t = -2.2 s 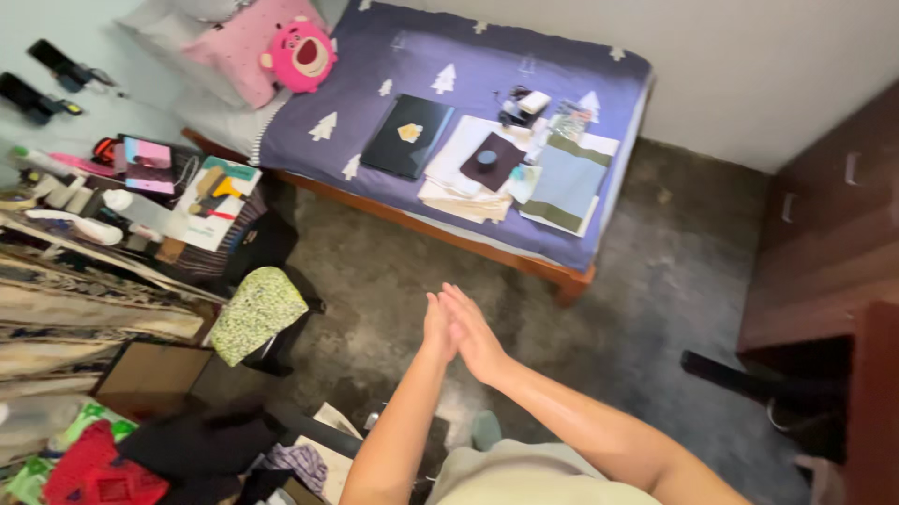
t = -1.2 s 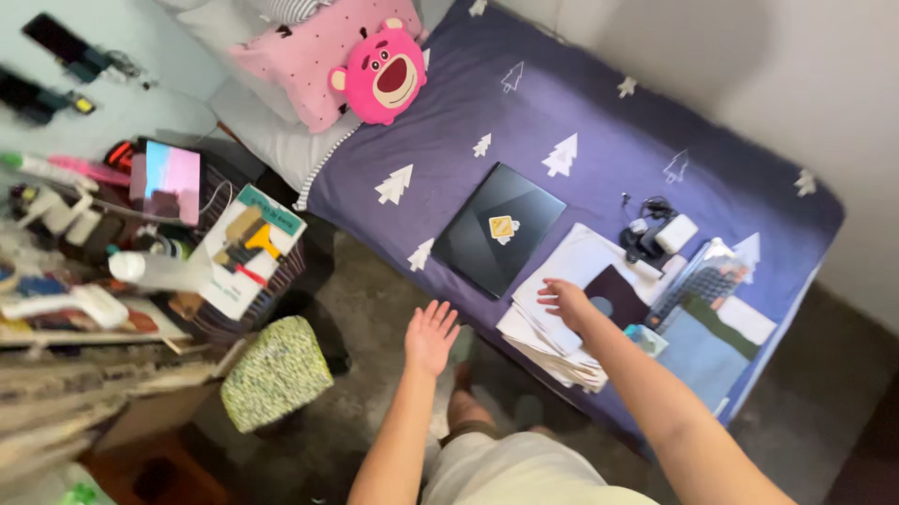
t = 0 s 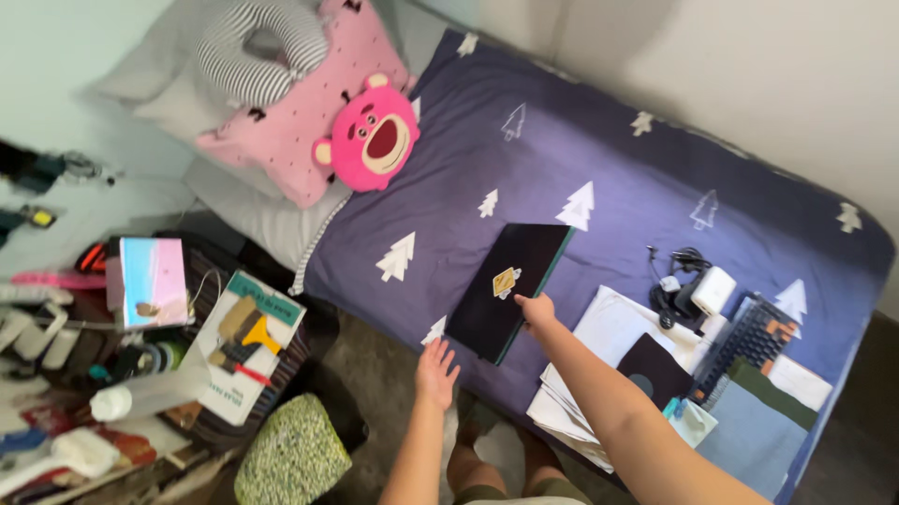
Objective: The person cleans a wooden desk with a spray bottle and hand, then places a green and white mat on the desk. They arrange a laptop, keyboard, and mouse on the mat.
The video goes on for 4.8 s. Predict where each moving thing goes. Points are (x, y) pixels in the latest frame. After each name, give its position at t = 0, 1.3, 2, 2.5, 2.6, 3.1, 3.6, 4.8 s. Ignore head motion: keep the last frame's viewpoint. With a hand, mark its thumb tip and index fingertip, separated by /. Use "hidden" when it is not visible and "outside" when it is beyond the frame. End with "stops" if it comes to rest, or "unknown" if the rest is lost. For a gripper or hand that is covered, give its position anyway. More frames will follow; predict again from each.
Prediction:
black laptop with yellow sticker: (507, 288) outside outside outside outside outside outside outside
left hand: (426, 340)/(437, 333) outside outside outside outside outside outside outside
right hand: (514, 292)/(520, 288) outside outside outside outside outside outside outside

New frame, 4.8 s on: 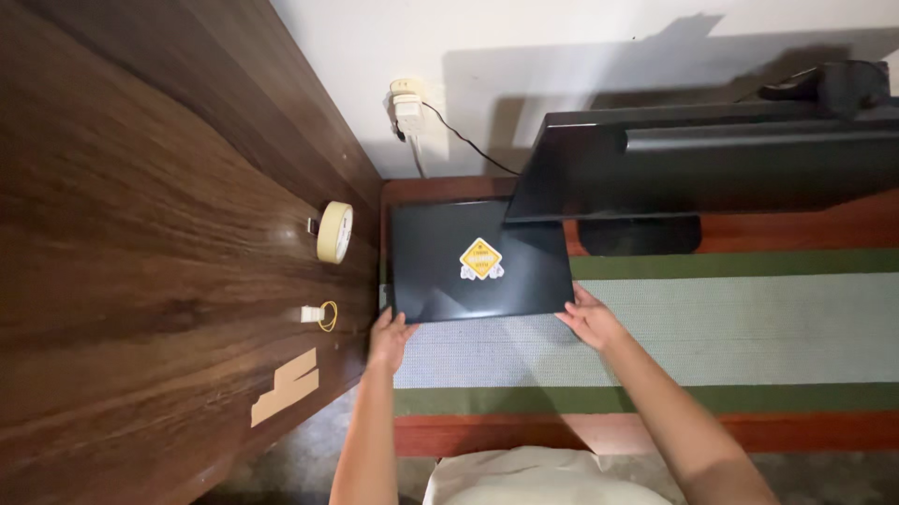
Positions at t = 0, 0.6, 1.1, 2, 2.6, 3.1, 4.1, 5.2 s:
black laptop with yellow sticker: (480, 260) (473, 242) (470, 240) (477, 235) (457, 209) stops
left hand: (402, 312)/(406, 302) (397, 286)/(401, 281) (398, 288)/(395, 287) (403, 284)/(403, 279) (407, 320)/(392, 308) (417, 349)/(392, 325) outside outside
right hand: (566, 305)/(560, 279) (552, 284)/(549, 258) (546, 279)/(544, 258) (554, 274)/(555, 253) (562, 284)/(571, 257) (555, 322)/(558, 288) (492, 472)/(467, 466) outside

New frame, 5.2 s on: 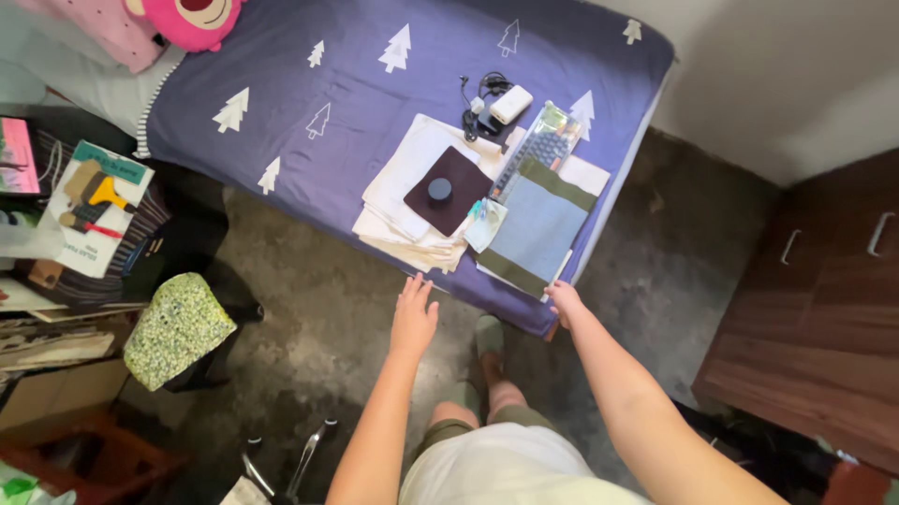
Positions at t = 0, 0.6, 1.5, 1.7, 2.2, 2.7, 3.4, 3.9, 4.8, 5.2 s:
small green and pale blue placemat: (535, 227) (535, 227) (527, 278) (588, 340) outside outside outside outside outside outside
left hand: (436, 308)/(430, 287) (441, 287)/(439, 270) (577, 236)/(604, 243) (692, 360)/(715, 371) outside outside outside outside outside outside
right hand: (540, 285)/(545, 276) (535, 260)/(535, 268) (588, 327)/(589, 324) (688, 376)/(695, 369) outside outside outside outside outside outside

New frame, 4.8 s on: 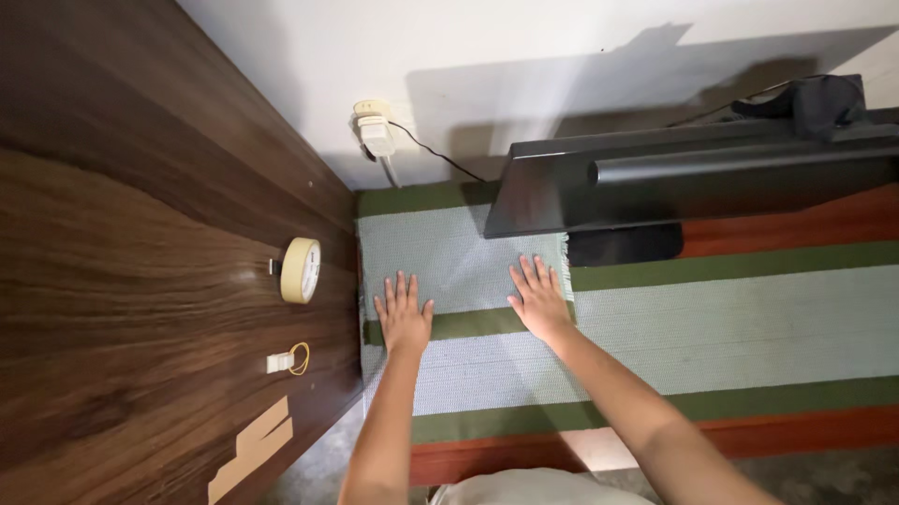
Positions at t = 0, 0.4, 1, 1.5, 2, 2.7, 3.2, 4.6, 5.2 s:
small green and pale blue placemat: (464, 261) (464, 260) (449, 279) stops
left hand: (432, 302)/(412, 276) (432, 299)/(414, 272) (436, 331)/(407, 301) outside outside outside outside outside outside
right hand: (509, 299)/(514, 268) (509, 297)/(513, 266) (506, 326)/(508, 292) (410, 474)/(397, 460) outside outside outside outside outside

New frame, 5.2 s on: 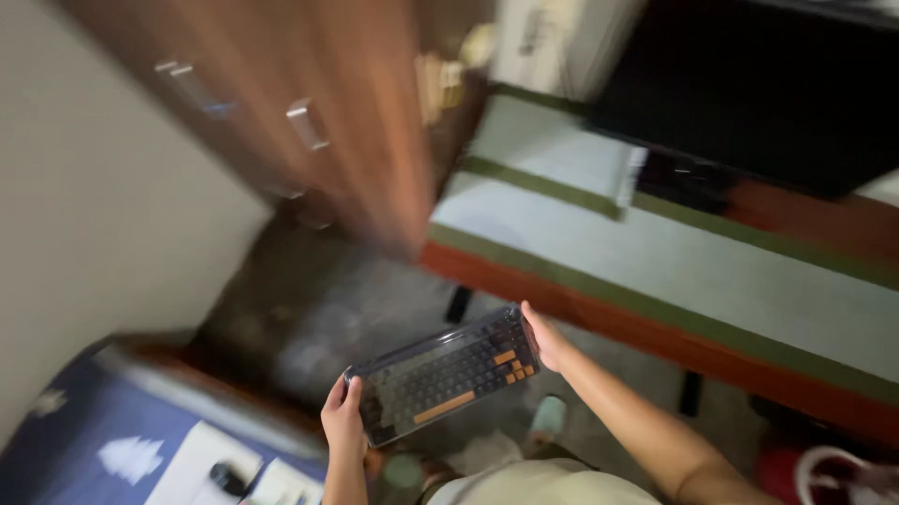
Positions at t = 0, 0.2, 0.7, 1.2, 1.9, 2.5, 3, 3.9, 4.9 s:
dark keyboard with orange keys: (442, 376) (549, 347) (656, 296) (650, 274) (645, 281) (651, 280) (633, 257) stops
left hand: (354, 379)/(353, 369) (478, 317)/(467, 313) (606, 264)/(602, 252) (605, 243)/(598, 233) (602, 248)/(590, 237) (610, 244)/(596, 229) (539, 330)/(514, 318) outside outside
right hand: (524, 306)/(505, 319) (646, 317)/(625, 321) (758, 298)/(745, 294) (733, 268)/(725, 271) (733, 269)/(725, 271) (732, 269)/(730, 270) (654, 280)/(650, 273) outside outside

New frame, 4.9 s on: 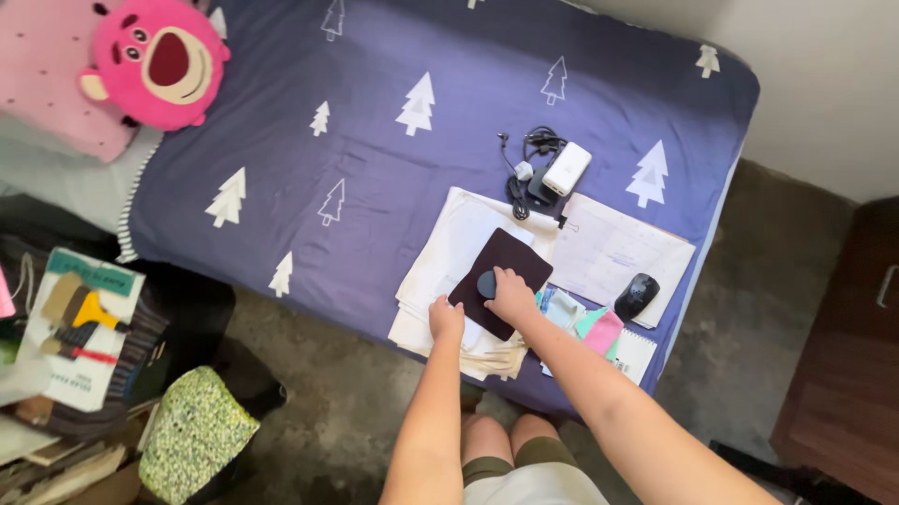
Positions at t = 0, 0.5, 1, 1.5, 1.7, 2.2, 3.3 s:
dark maroon mouse pad: (501, 283) (514, 287) (575, 365) outside outside outside outside
round black puck: (489, 285) (552, 309) outside outside outside outside outside
left hand: (461, 303)/(445, 295) (493, 297)/(490, 289) (571, 387)/(567, 388) outside outside outside outside
right hand: (486, 307)/(497, 268) (536, 320)/(561, 291) (639, 501)/(691, 491) outside outside outside outside

